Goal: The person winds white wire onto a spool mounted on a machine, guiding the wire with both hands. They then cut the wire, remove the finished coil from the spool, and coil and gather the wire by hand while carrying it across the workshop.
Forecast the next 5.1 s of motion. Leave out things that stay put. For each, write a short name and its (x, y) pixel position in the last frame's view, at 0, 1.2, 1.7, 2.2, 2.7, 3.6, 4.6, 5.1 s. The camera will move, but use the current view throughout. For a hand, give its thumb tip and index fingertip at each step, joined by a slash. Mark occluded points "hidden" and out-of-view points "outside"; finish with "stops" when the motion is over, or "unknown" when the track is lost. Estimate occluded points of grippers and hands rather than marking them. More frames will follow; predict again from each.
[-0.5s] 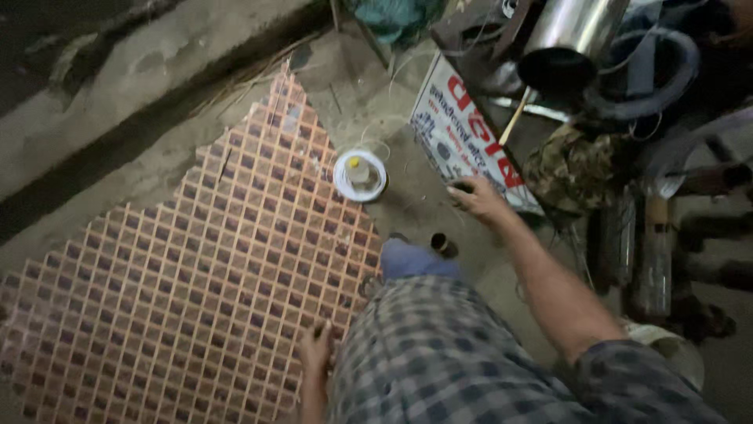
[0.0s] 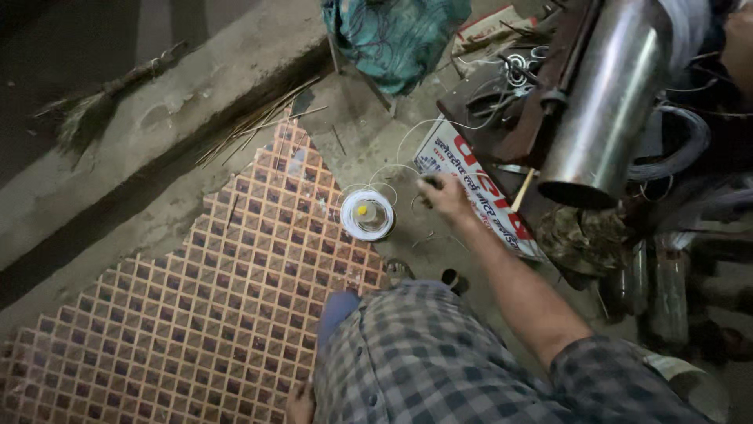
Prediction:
left hand: (314, 360)/(312, 359) outside outside outside outside outside outside outside
right hand: (412, 180)/(411, 177) outside outside outside outside outside outside outside

